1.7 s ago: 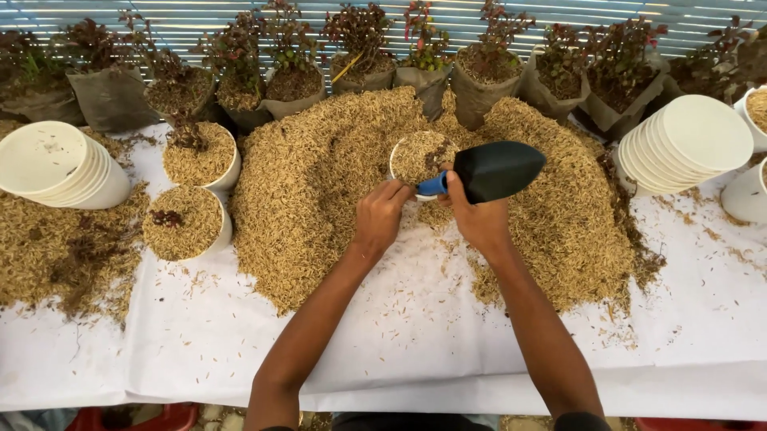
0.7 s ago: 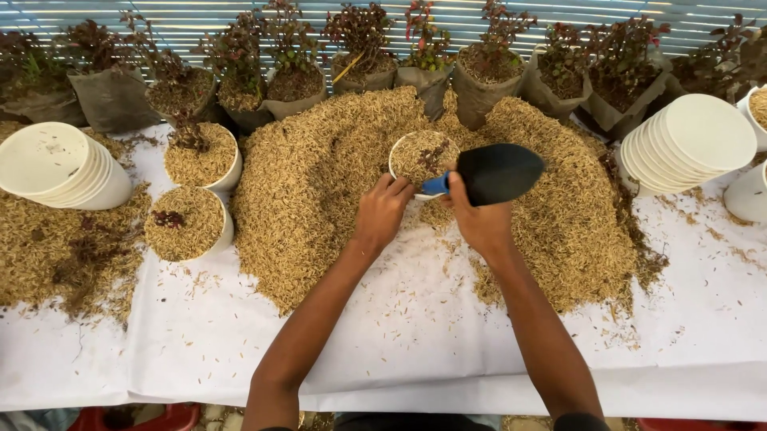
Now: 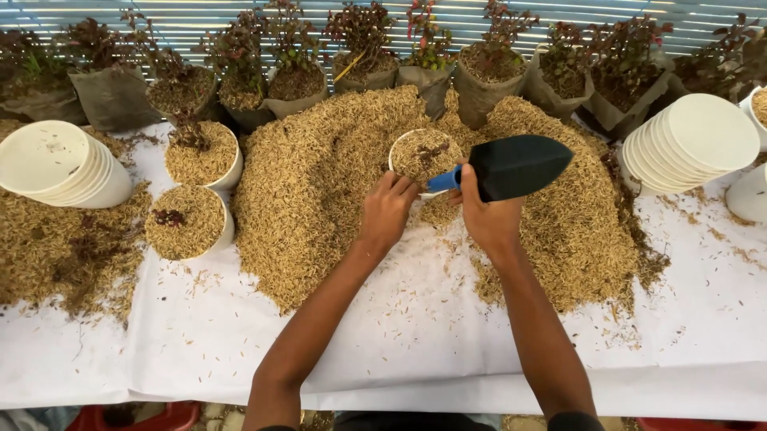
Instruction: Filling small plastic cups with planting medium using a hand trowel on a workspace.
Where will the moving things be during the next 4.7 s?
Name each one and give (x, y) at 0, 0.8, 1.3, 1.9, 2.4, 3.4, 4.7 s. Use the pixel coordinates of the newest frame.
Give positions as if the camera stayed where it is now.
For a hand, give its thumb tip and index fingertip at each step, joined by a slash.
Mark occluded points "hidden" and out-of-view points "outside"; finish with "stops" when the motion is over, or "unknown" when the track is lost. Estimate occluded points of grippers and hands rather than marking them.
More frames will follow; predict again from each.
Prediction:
white plastic cup with seedling and husks: (424, 162) (425, 160) (428, 163) (429, 162) (432, 163) (436, 166) (439, 169)
left hand: (420, 192)/(414, 196) (426, 196)/(420, 195) (416, 190)/(413, 193) (430, 201)/(424, 198) stops
right hand: (458, 174)/(457, 164) (457, 165)/(451, 161) (470, 167)/(459, 162) (464, 170)/(455, 166) (467, 167)/(459, 163) (474, 175)/(465, 171) (479, 170)/(472, 165)

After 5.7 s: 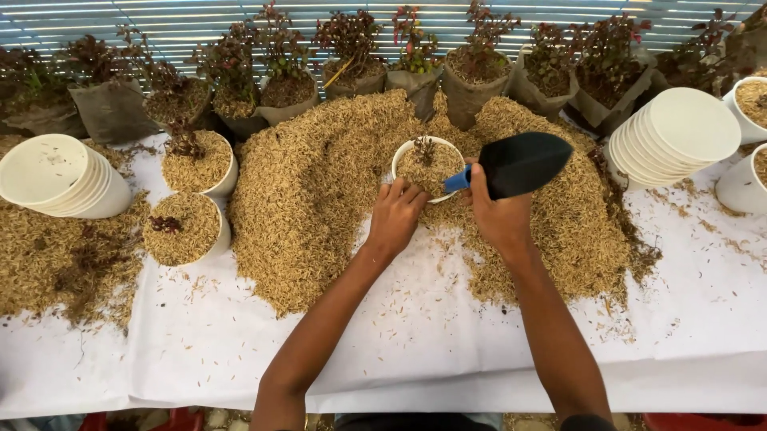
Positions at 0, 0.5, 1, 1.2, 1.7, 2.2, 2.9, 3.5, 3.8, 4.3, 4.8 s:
black hand trowel with blue handle: (507, 168) (508, 165) (498, 172) (522, 161) (502, 168) (542, 148) (523, 153) (550, 183) (510, 207) (467, 251) (469, 194)
left hand: (426, 200)/(428, 199) (421, 196)/(418, 197) (432, 202)/(426, 201) (418, 196)/(417, 200) (433, 201)/(427, 201) (430, 201)/(428, 200) (433, 204)/(428, 201) (413, 200)/(413, 198) (436, 211)/(436, 200) (397, 197)/(400, 198) (404, 208)/(403, 198)
right hand: (476, 169)/(464, 162) (475, 165)/(467, 163) (465, 174)/(457, 167) (488, 163)/(478, 158) (468, 171)/(458, 165) (506, 150)/(493, 144) (494, 156)/(481, 154) (520, 181)/(517, 176) (499, 227)/(494, 232) (487, 270)/(483, 264) (466, 222)/(482, 218)

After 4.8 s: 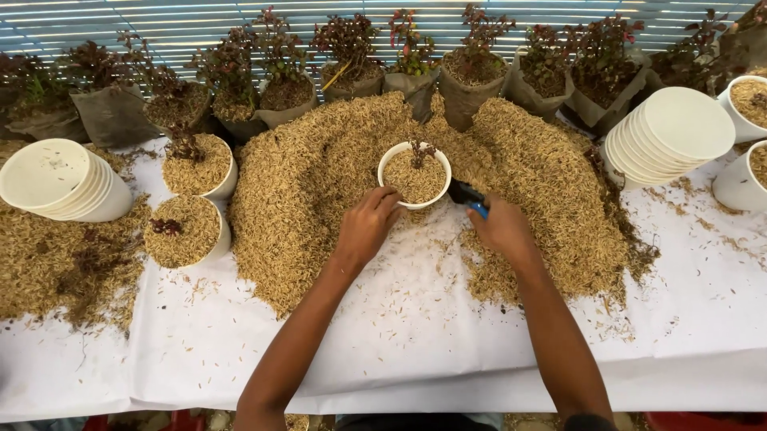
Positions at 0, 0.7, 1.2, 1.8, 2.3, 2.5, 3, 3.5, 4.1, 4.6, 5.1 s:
black hand trowel with blue handle: (466, 195) (475, 163) (472, 140) (456, 156) (455, 158) (491, 159) (487, 228) (472, 173) (477, 165) (506, 162) (476, 147)
left hand: (402, 210)/(400, 200) (427, 205)/(382, 153) (423, 205)/(384, 147) (422, 206)/(384, 150) (422, 204)/(383, 149) (424, 203)/(382, 149) (425, 204)/(381, 156) (424, 207)/(391, 173) (414, 202)/(406, 198) (402, 201)/(400, 195) (417, 202)/(403, 173)
right hand: (464, 223)/(479, 219) (482, 187)/(497, 175) (485, 172)/(494, 151) (480, 174)/(479, 165) (481, 177)/(478, 168) (504, 185)/(503, 186) (495, 256)/(505, 264) (481, 195)/(497, 184) (481, 192)/(492, 191) (511, 195)/(523, 195) (484, 189)/(496, 181)

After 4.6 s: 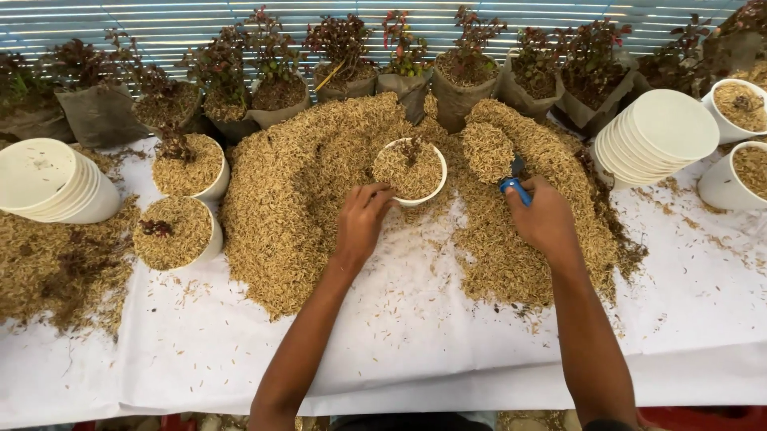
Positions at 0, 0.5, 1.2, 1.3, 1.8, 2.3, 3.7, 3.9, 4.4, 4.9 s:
black hand trowel with blue handle: (499, 163) (469, 147) (447, 148) (443, 154) (449, 164) (451, 177) (459, 173) (460, 182) (477, 245) (466, 187)
left hand: (396, 201)/(394, 195) (411, 203)/(397, 173) (407, 199)/(388, 165) (408, 199)/(388, 165) (408, 197)/(390, 163) (409, 197)/(397, 162) (394, 195)/(382, 161) (387, 197)/(383, 179) (404, 202)/(397, 196) (441, 200)/(431, 199)
right hand: (503, 196)/(515, 196) (476, 189)/(488, 181) (471, 162)/(477, 162) (463, 170)/(472, 170) (458, 196)/(469, 198) (456, 212)/(466, 214) (476, 192)/(484, 199) (478, 204)/(483, 210) (497, 272)/(500, 275) (466, 211)/(477, 208)

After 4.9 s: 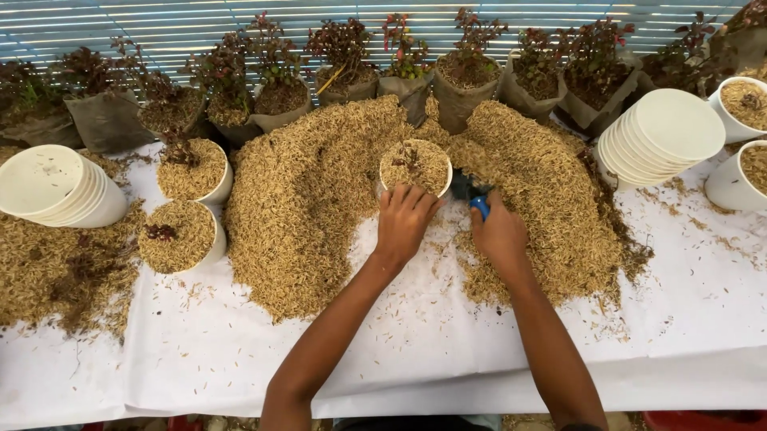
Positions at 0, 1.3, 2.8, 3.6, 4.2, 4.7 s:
black hand trowel with blue handle: (469, 189) (474, 146) (447, 223) (456, 161) (462, 172) (467, 208)
left hand: (443, 202)/(433, 201) (418, 210)/(403, 174) (397, 202)/(389, 170) (412, 185)/(402, 152) (419, 190)/(404, 150) (426, 206)/(406, 162)
right hand: (468, 213)/(480, 210) (489, 179)/(494, 178) (470, 254)/(472, 250) (477, 188)/(484, 187) (486, 194)/(488, 195) (489, 242)/(491, 236)

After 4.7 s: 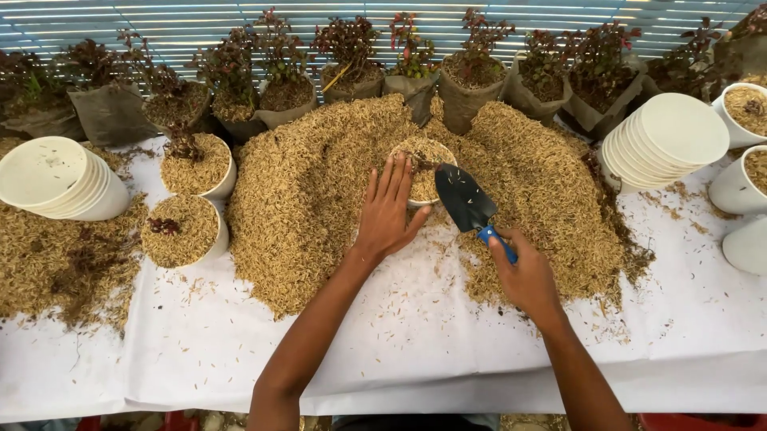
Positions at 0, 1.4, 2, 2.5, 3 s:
white plastic cup with seedling and husks: (422, 171) (416, 171) (188, 158) (149, 170) (148, 170)
left hand: (431, 206)/(411, 161) (397, 195)/(385, 175) (183, 200)/(165, 184) (139, 195)/(134, 189) (146, 200)/(111, 203)
right hand: (493, 243)/(494, 237) (491, 248)/(497, 245) (465, 244)/(480, 231) (462, 246)/(479, 230) (468, 243)/(488, 224)

